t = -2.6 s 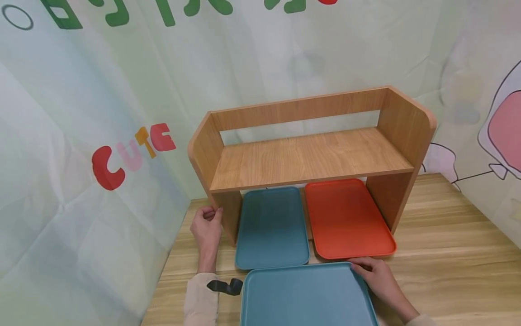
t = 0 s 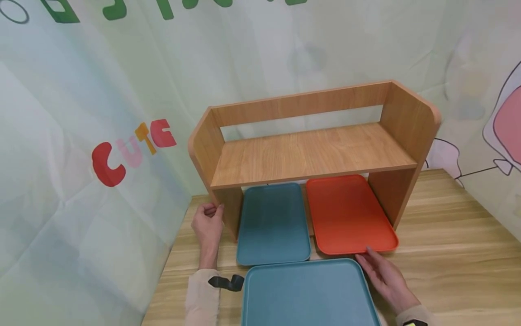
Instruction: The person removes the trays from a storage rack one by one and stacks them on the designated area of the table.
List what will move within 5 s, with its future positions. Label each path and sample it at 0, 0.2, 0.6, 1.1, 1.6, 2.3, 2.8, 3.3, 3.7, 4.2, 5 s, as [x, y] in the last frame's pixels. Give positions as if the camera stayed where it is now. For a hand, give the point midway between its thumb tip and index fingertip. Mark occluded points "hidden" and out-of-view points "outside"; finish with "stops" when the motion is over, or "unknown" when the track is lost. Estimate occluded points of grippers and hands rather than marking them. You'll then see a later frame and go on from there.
orange plastic tray: [350, 213] [350, 213] [351, 213] [351, 213] [349, 215] [346, 217] [341, 222] [333, 227] [326, 233] [318, 240] [311, 258]
right hand: [356, 246] [357, 245] [357, 245] [358, 242] [359, 244] [363, 245] [365, 247] [363, 248] [362, 250] [359, 251] [356, 257]

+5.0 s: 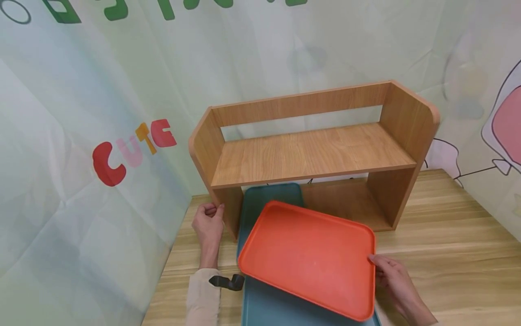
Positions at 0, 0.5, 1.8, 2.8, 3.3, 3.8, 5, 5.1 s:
orange plastic tray: [311, 257] hidden [311, 289] [313, 296] [312, 299] [311, 302] stops

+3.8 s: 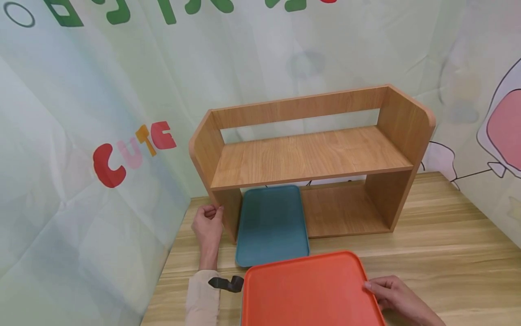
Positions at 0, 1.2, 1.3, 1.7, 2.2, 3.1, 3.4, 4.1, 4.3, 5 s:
right hand: [353, 288] [357, 270] [356, 263] [347, 246] [330, 236] [299, 240] [295, 241] [294, 245] [295, 242] [299, 231]

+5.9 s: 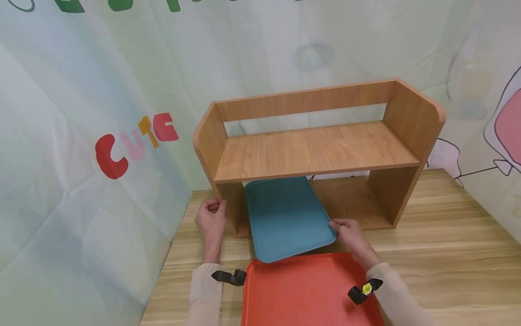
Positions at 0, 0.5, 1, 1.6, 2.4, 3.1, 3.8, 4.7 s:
teal plastic tray: [287, 217] [292, 231] [297, 242] [303, 270] [307, 286] [307, 291] [309, 295] hidden
right hand: [320, 221] [329, 224] [337, 228] [336, 233] [330, 239] [328, 241] [326, 242] unknown

